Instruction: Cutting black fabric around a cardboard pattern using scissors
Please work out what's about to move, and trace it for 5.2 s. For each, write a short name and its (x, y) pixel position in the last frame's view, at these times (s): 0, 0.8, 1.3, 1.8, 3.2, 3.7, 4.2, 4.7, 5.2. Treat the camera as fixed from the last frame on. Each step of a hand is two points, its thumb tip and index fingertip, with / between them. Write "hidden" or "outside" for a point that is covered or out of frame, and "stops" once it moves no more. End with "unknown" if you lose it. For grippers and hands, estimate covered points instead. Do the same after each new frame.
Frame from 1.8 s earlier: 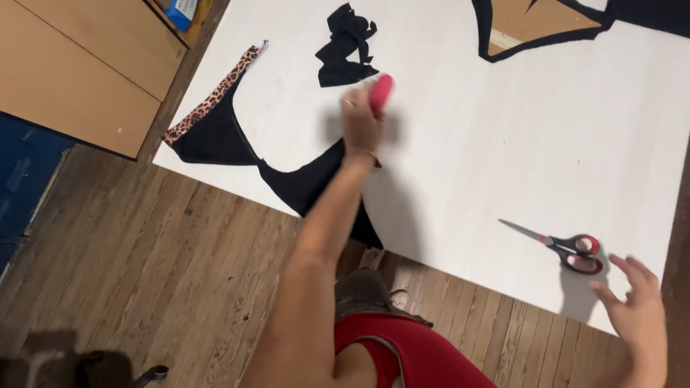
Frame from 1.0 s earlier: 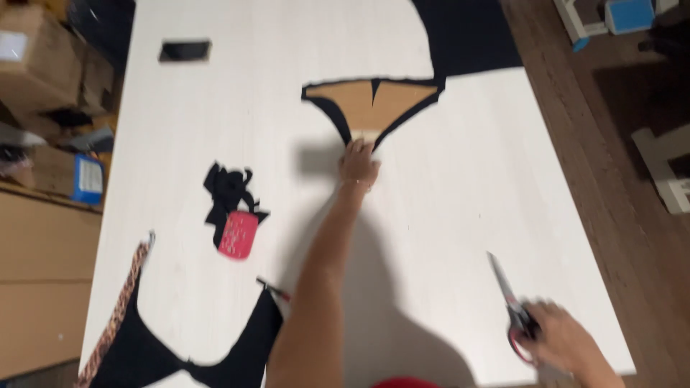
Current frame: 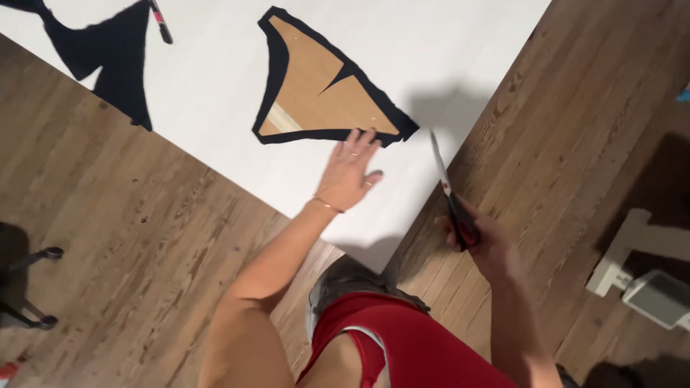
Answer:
scissors with black and red handles: (451, 198) (499, 145) (524, 131) (531, 146) (535, 149) (537, 150) (537, 146) (538, 149) (540, 139)
cardboard pattern pinned to black fabric: (318, 92) (397, 68) (423, 76) (441, 97) (470, 91) (476, 94) (477, 94) (487, 86) (488, 87)
left hand: (381, 177)/(378, 143) (416, 140)/(428, 147) (475, 120)/(464, 127) (514, 138)/(496, 140) (519, 130)/(499, 137) (503, 130)/(478, 135) (508, 133)/(484, 139) (497, 129)/(473, 133) (502, 132)/(477, 132)
right hand: (476, 222)/(456, 197) (520, 165)/(496, 142) (550, 147)/(514, 130) (559, 166)/(527, 144) (541, 177)/(532, 162) (540, 174)/(527, 161) (537, 172)/(529, 158) (537, 174)/(535, 165) (531, 162)/(523, 150)

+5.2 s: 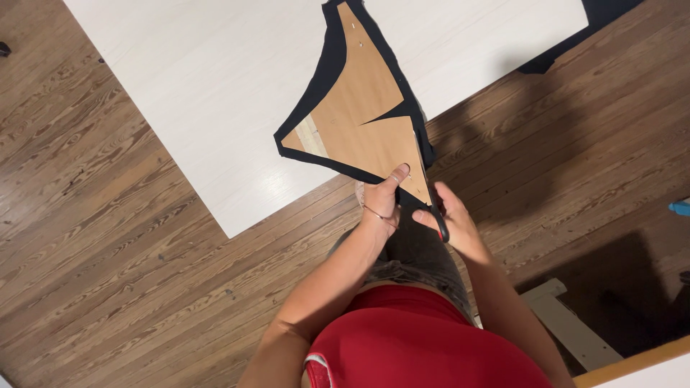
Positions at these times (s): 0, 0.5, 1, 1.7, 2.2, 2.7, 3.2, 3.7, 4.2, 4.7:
scissors with black and red handles: (430, 192) (427, 183) (429, 183) (426, 174) (420, 170) (422, 163) (425, 149) (423, 142) stops
left hand: (409, 164)/(392, 150) (409, 166)/(394, 155) (416, 173)/(405, 169) (395, 167)/(388, 153) (393, 170)/(378, 152) (399, 166)/(387, 152) (400, 149)/(387, 138) (390, 158)/(387, 154) (379, 180)/(409, 146) (403, 167)/(410, 132)
right hand: (405, 211)/(416, 193) (405, 210)/(414, 183) (413, 208)/(428, 168) (417, 205)/(430, 164) (410, 199)/(409, 166) (406, 187)/(409, 171) (410, 177)/(415, 160) (414, 167)/(417, 153) stops

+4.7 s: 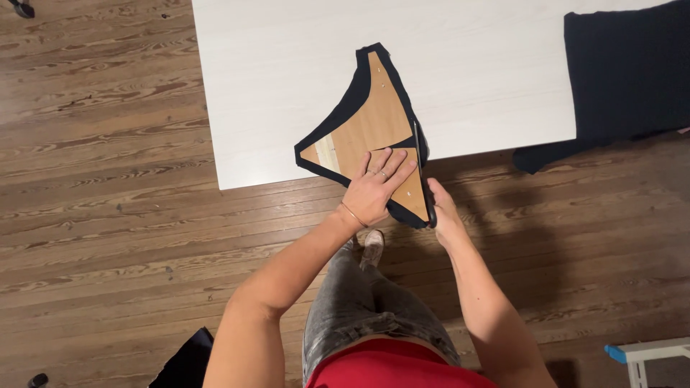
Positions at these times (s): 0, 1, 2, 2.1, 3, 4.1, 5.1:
cardboard pattern pinned to black fabric: (369, 143) (372, 149) (372, 152) (373, 154) (374, 161) (377, 167) (378, 172)
left hand: (399, 190)/(416, 161) (410, 205)/(415, 169) (408, 216)/(414, 178) (405, 216)/(415, 182) (399, 228)/(411, 191) (393, 243)/(410, 200) (384, 239)/(406, 206)

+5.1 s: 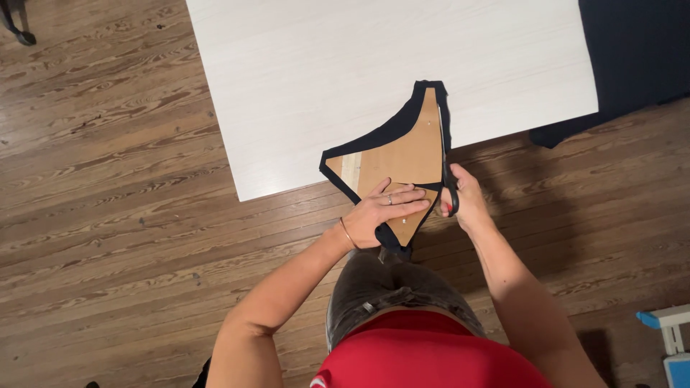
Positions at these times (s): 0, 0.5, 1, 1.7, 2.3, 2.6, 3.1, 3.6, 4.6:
scissors with black and red handles: (446, 166) (447, 164) (443, 160) (447, 108) (452, 25) (450, 2) outside outside outside
cardboard pattern pinned to black fabric: (394, 172) (394, 175) (399, 168) (396, 121) (399, 50) (404, 33) (399, 31) (404, 28) (399, 43)
left hand: (406, 240)/(425, 204) (406, 233)/(426, 209) (415, 144)/(390, 79) (423, 63)/(420, 57) outside outside outside outside outside
right hand: (433, 188)/(435, 178) (435, 188)/(434, 174) (431, 185)/(433, 162) (417, 154)/(438, 97) (421, 70)/(434, 23) (422, 47)/(434, 10) (421, 25)/outside (423, 21)/outside (418, 10)/outside

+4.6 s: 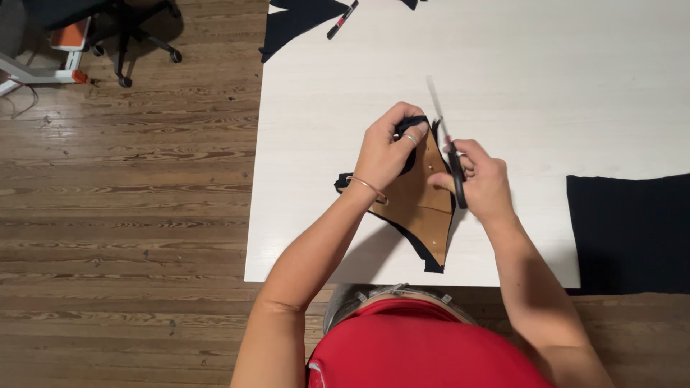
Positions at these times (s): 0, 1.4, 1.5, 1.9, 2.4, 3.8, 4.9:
scissors with black and red handles: (452, 152) (443, 48) (436, 41) (424, 45) (508, 215) (479, 221) (500, 238)
cardboard pattern pinned to black fabric: (409, 199) (339, 182) (340, 183) (344, 184) (370, 200) (394, 218) (408, 212)
long black fabric strip: hidden (434, 70) (429, 59) (373, 77) stops
left hand: (420, 127)/(423, 122) (314, 147)/(318, 139) (333, 174)/(334, 164) (355, 189)/(348, 166) (361, 230)/(358, 221) (422, 186)/(430, 173) (468, 172)/(472, 173)
right hand: (428, 177)/(447, 153) (436, 47)/(440, 43) (426, 53)/(434, 42) (412, 80)/(426, 43) (511, 248)/(513, 215) (479, 238)/(483, 220) (495, 259)/(492, 242)

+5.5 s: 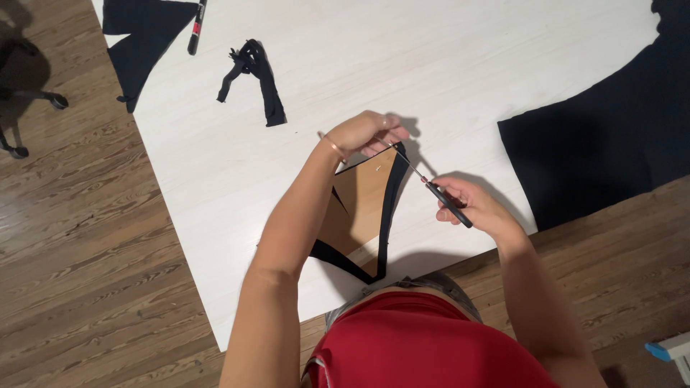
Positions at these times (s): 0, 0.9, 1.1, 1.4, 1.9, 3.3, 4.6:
scissors with black and red handles: (430, 186) (423, 178) (423, 174) (425, 173) (486, 147) (417, 276) (322, 270)
cardboard pattern pinned to black fabric: (351, 216) (353, 215) (352, 215) (353, 218) (359, 220) (372, 193) (377, 197)
small black fabric scrap: hidden hidden hidden hidden (413, 132) (283, 114) (283, 114)
left hand: (395, 124)/(403, 135) (393, 147)/(396, 147) (394, 149)/(397, 148) (393, 151)/(396, 149) (424, 144)/(430, 150) (304, 242)/(282, 242) (301, 240)/(290, 236)
right hand: (435, 220)/(430, 186) (417, 211)/(421, 187) (416, 203)/(419, 175) (417, 206)/(422, 172) (469, 170)/(473, 147) (439, 286)/(416, 270) (328, 289)/(325, 265)

